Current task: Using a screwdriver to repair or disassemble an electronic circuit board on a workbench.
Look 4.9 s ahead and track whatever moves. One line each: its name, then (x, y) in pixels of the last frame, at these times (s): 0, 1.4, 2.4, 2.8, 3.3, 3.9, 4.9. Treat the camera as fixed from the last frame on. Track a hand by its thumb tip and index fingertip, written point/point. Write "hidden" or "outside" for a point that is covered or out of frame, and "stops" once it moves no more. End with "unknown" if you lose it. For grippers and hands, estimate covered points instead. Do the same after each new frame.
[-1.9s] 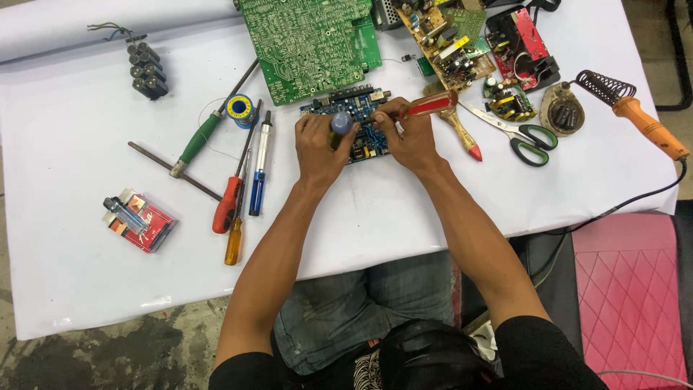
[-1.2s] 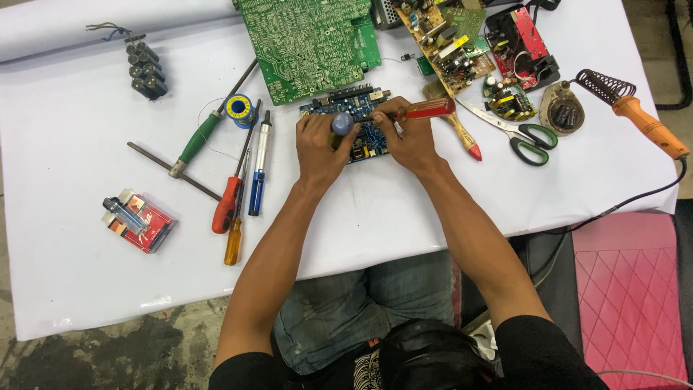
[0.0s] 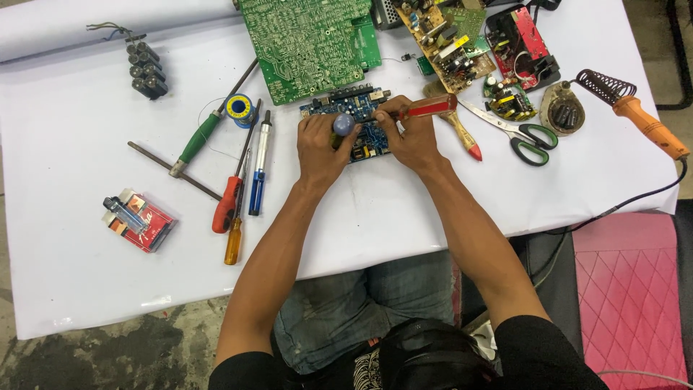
right hand: (378, 110)/(376, 116) (376, 108)/(373, 111) (382, 106)/(379, 112) (380, 107)/(377, 114) (383, 107)/(381, 113) (384, 107)/(383, 115) (389, 104)/(386, 105)

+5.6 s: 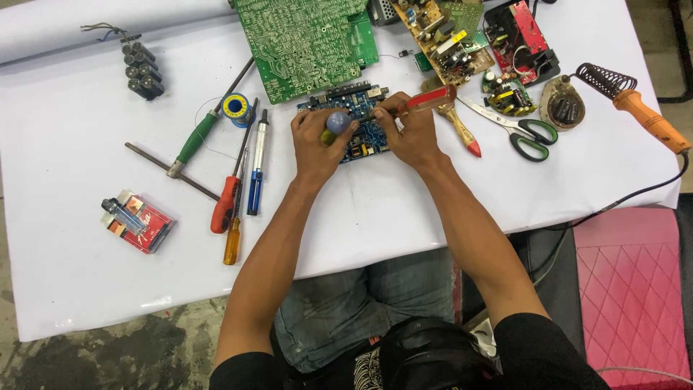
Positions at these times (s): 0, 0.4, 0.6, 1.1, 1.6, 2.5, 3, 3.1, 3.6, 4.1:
red-handled screwdriver: (413, 104) (417, 101) (417, 100) (424, 86) (422, 86) (423, 87) (434, 92) (428, 96) (412, 101) (413, 99)
screwdriver with round blue end: (336, 125) (339, 126) (340, 126) (345, 134) (350, 138) (352, 139) (334, 129) (330, 128) (332, 133) (334, 135)
left hand: (355, 122)/(346, 114) (358, 126)/(350, 115) (360, 129)/(349, 116) (366, 137)/(358, 123) (369, 144)/(362, 134) (372, 144)/(363, 133) (355, 135)/(341, 124) (352, 133)/(338, 121) (351, 142)/(340, 129) (354, 144)/(342, 132)
right hand: (377, 107)/(376, 114) (383, 103)/(382, 109) (385, 103)/(384, 109) (392, 100)/(387, 113) (389, 102)/(383, 116) (387, 103)/(383, 114) (397, 96)/(388, 106) (392, 101)/(384, 110) (377, 112)/(376, 122) (379, 109)/(375, 118)

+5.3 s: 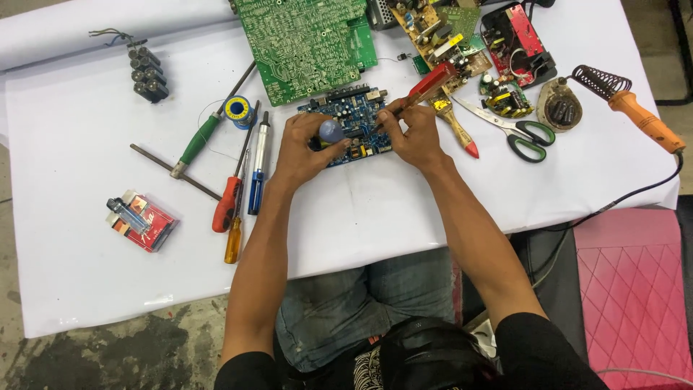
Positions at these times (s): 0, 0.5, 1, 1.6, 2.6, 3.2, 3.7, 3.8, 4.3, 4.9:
red-handled screwdriver: (412, 97) (400, 111) (410, 112) (399, 112) (410, 107) stops
screwdriver with round blue end: (329, 133) (324, 138) (321, 133) (326, 130) (321, 126) (322, 124) (325, 126) (322, 125) (319, 120) (322, 125)
left hand: (349, 145)/(337, 129) (339, 152)/(332, 135) (341, 145)/(330, 130) (345, 135)/(332, 120) (341, 122)/(326, 115) (341, 121)/(325, 114) (342, 123)/(328, 115) (340, 121)/(327, 114) (335, 117)/(320, 110) (337, 122)/(326, 109)
right hand: (380, 109)/(378, 119) (366, 122)/(362, 130) (369, 118)/(364, 124) (365, 116)/(360, 118) (379, 104)/(372, 106) (380, 104)/(373, 106) (378, 104)/(372, 101) (378, 102)/(373, 101) stops

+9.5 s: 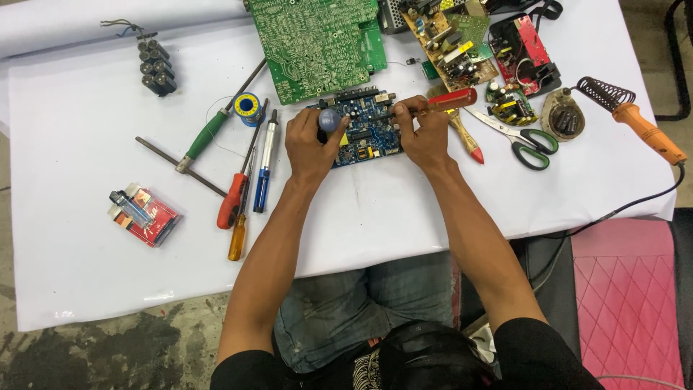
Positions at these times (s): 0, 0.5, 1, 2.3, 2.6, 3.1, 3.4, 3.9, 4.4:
screwdriver with round blue end: (328, 122) (336, 128) (339, 128) (338, 126) (338, 127) (345, 131) (340, 128) (337, 124) (350, 133)
left hand: (347, 120)/(328, 117) (352, 126)/(337, 121) (355, 127)/(340, 120) (354, 126)/(337, 125) (354, 127)/(337, 124) (357, 130)/(344, 125) (355, 128)/(340, 125) (353, 125)/(337, 122) (358, 132)/(347, 125)

